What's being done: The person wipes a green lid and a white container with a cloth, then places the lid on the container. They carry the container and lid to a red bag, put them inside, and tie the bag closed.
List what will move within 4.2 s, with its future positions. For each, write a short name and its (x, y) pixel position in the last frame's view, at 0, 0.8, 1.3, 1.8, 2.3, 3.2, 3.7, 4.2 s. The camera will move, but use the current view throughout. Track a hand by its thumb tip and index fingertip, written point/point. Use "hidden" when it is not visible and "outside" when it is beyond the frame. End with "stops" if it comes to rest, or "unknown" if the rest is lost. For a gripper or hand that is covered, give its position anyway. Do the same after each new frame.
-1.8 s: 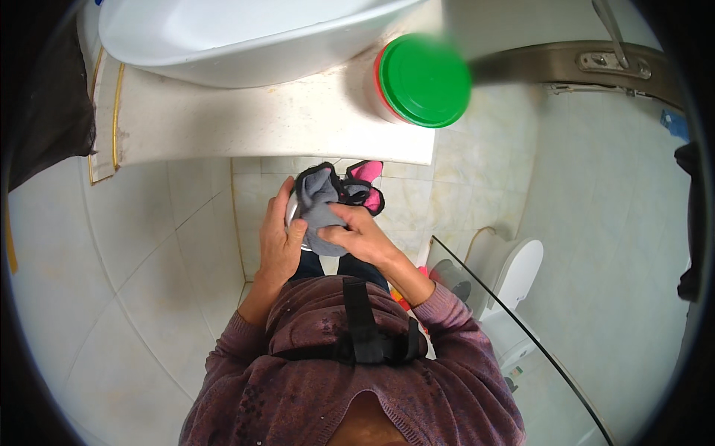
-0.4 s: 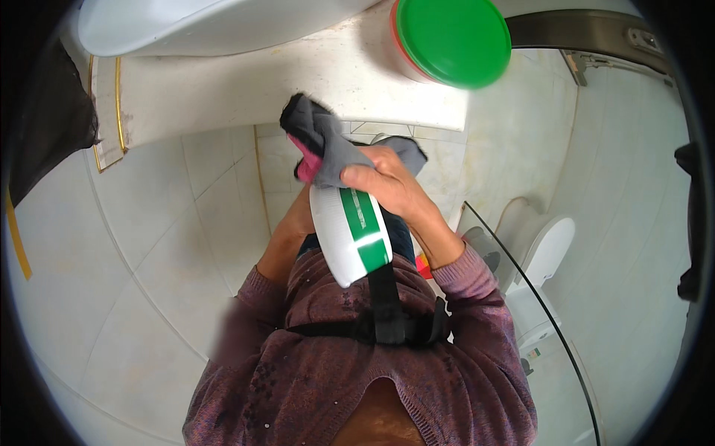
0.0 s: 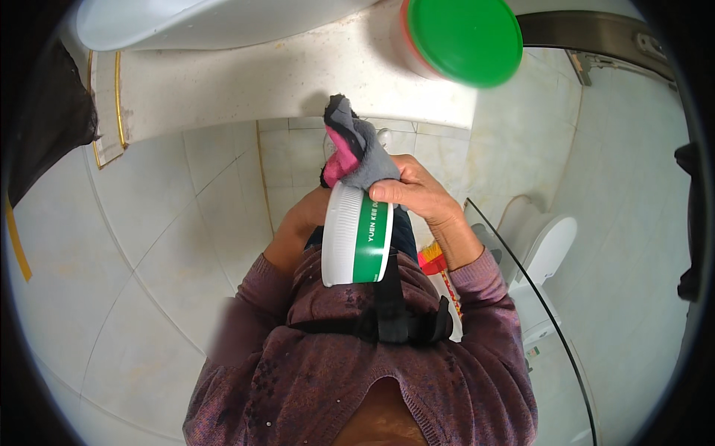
white container with green label: (357, 231) (357, 189) (331, 190) (347, 191) (343, 194) (369, 190) (362, 184) (351, 179)
pink and gray cloth: (355, 151) (398, 125) (390, 167) (410, 166) (369, 145) (396, 172) (410, 187) (397, 201)
left hand: (356, 189)/(367, 174) (299, 157)/(332, 160) (291, 146)/(322, 150) (295, 189)/(288, 151) (355, 216)/(318, 147) (376, 205)/(356, 149) (357, 186)/(338, 141) (376, 197)/(336, 144)
right hand: (367, 189)/(352, 181) (390, 145)/(380, 144) (388, 179)/(369, 171) (386, 188)/(382, 182) (371, 183)/(365, 179) (362, 191)/(358, 171) (437, 182)/(408, 167) (392, 215)/(390, 176)

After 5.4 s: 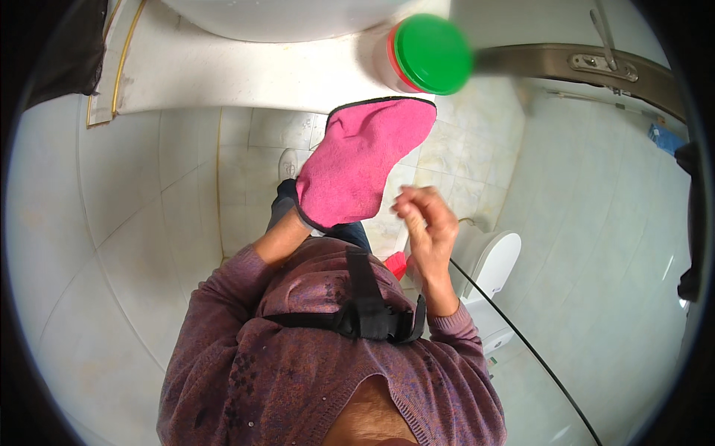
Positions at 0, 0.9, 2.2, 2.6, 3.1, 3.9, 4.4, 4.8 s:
white container with green label: hidden (369, 191) (358, 202) (352, 210) (370, 196) (368, 206) (368, 199) (377, 181)
pink and gray cloth: (357, 159) (393, 165) (349, 166) (365, 179) (352, 184) (351, 173) (348, 170) (341, 192)
left hand: (375, 188)/(379, 165) (341, 209)/(344, 200) (311, 174)/(336, 168) (331, 185)/(334, 187) (340, 190)/(350, 173) (329, 181)/(348, 174) (327, 164)/(349, 161) (353, 179)/(358, 174)
right hand: (388, 210)/(391, 186) (436, 178)/(417, 161) (384, 166)/(369, 158) (397, 162)/(382, 156) (380, 166)/(363, 157) (383, 157)/(365, 147) (382, 156)/(364, 151) (380, 145)/(361, 131)

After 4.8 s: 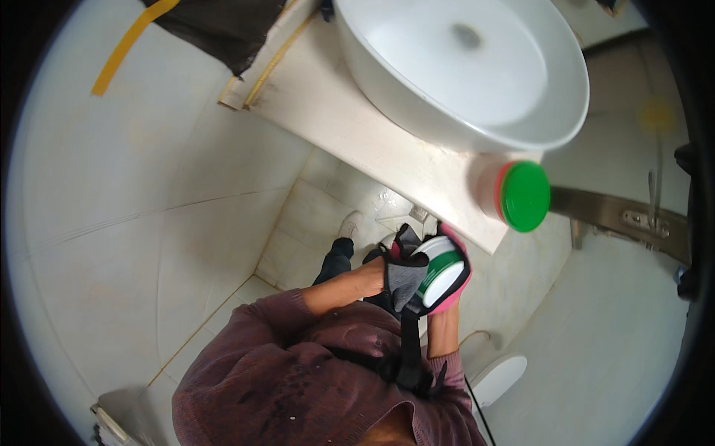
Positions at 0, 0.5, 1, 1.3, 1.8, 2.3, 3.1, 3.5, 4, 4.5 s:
white container with green label: (439, 273) (417, 268) (420, 288) (419, 293) (424, 271) (406, 291) (412, 284) (427, 279) (399, 275) (390, 283)
pink and gray cloth: (408, 271) (387, 258) (421, 259) (427, 264) (394, 288) (416, 267) (396, 266) (388, 279) (375, 249) (426, 285)
left hand: (421, 265)/(425, 261) (388, 236)/(399, 232) (407, 256)/(426, 246) (406, 259)/(426, 246) (407, 273)/(412, 260) (393, 240)/(403, 246) (385, 252)/(399, 250) (403, 283)/(410, 260) (377, 252)/(385, 238) (383, 240)/(395, 242)
right hand: (453, 246)/(443, 229) (456, 248)/(447, 230) (452, 249)/(433, 250) (460, 248)/(443, 241) (452, 247)/(439, 233) (450, 260)/(441, 251) (450, 260)/(441, 249) (463, 258)/(449, 244) (457, 257)/(437, 241) (429, 313)/(416, 270)

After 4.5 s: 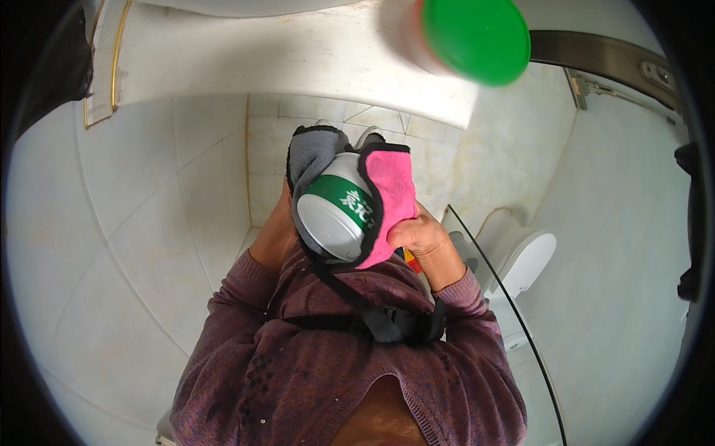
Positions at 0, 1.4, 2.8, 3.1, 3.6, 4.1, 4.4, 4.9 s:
white container with green label: (336, 207) (356, 167) (350, 196) (341, 175) (355, 183) (374, 176) (365, 166) (358, 187)
pink and gray cloth: (385, 195) (382, 176) (378, 155) (411, 175) (432, 174) (446, 183) (395, 144) (424, 188)
left hand: (317, 155)/(337, 150) (344, 179)/(349, 144) (338, 169)/(363, 168) (285, 152)/(338, 143) (301, 152)/(347, 147) (337, 146)/(371, 144) (362, 154)/(368, 147) (323, 150)/(360, 153)
right hand: (391, 241)/(361, 182) (419, 180)/(394, 158) (370, 228)/(365, 222) (420, 179)/(422, 168) (463, 177)/(463, 162) (457, 196)/(460, 173) (378, 187)/(369, 179) (427, 206)/(429, 199)

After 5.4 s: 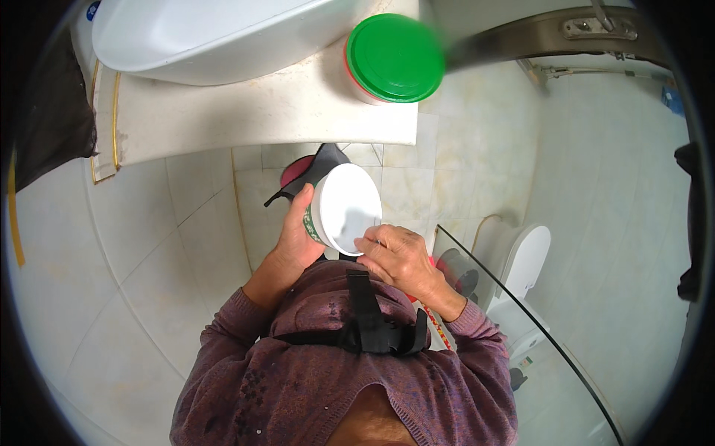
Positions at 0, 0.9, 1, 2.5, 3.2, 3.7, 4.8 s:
white container with green label: (344, 209) (328, 211) (328, 209) (325, 195) (307, 210) (313, 216) (314, 222)
pink and gray cloth: (311, 169) (347, 154) (350, 154) (282, 173) (276, 176) (286, 172) (320, 165)
green lid: (395, 58) (395, 58) (395, 58) (336, 187) (310, 200) (320, 213) (340, 219)
left hand: (305, 184)/(341, 180) (275, 186)/(321, 175) (275, 185)/(321, 174) (282, 172)/(321, 157) (282, 178)/(316, 165) (299, 190)/(329, 177) (301, 189)/(331, 189)
right hand: (362, 265)/(363, 242) (380, 226)/(386, 209) (400, 199)/(407, 183) (387, 224)/(392, 213) (345, 246)/(335, 226) (331, 222)/(336, 153) (365, 188)/(360, 182)

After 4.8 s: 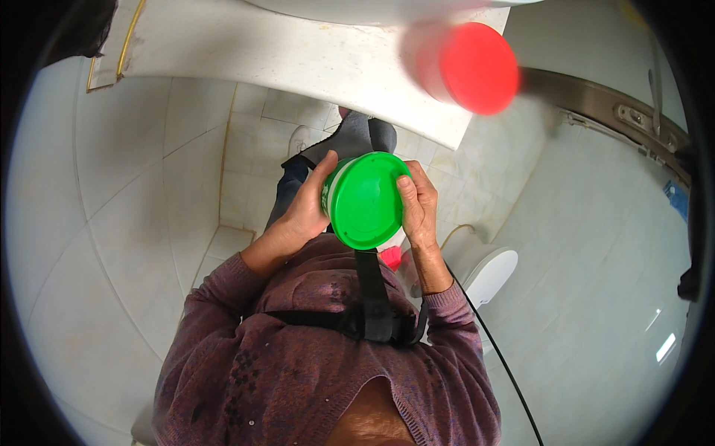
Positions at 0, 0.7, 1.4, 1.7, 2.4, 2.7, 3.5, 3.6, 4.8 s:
white container with green label: (333, 194) (414, 166) hidden hidden (451, 147) (442, 208) (557, 234) (561, 239) (579, 173)
pink and gray cloth: (355, 136) (319, 148) (386, 128) (401, 118) (346, 125) (395, 156) (465, 235) (473, 233) (545, 169)
green lid: (370, 201) (462, 185) (513, 72) (506, 66) (502, 184) (482, 239) (560, 258) (569, 256) (589, 169)
clear container with red lid: (470, 68) (470, 68) (470, 68) (452, 69) (464, 121) (455, 170) (514, 235) (519, 233) (571, 165)
left hand: (327, 155)/(358, 164) (345, 177)/(326, 166) (424, 68)/(403, 56) (441, 40)/(425, 48) (442, 137)/(425, 86) (425, 181)/(409, 128) (498, 215)/(488, 197) (505, 212)/(493, 197) (560, 154)/(555, 137)
right hand: (401, 176)/(391, 167) (490, 162)/(472, 168) (543, 77)/(528, 92) (529, 75)/(513, 67) (505, 186)/(491, 163) (488, 232)/(471, 213) (550, 260)/(558, 251) (551, 253)/(570, 249) (589, 181)/(581, 162)

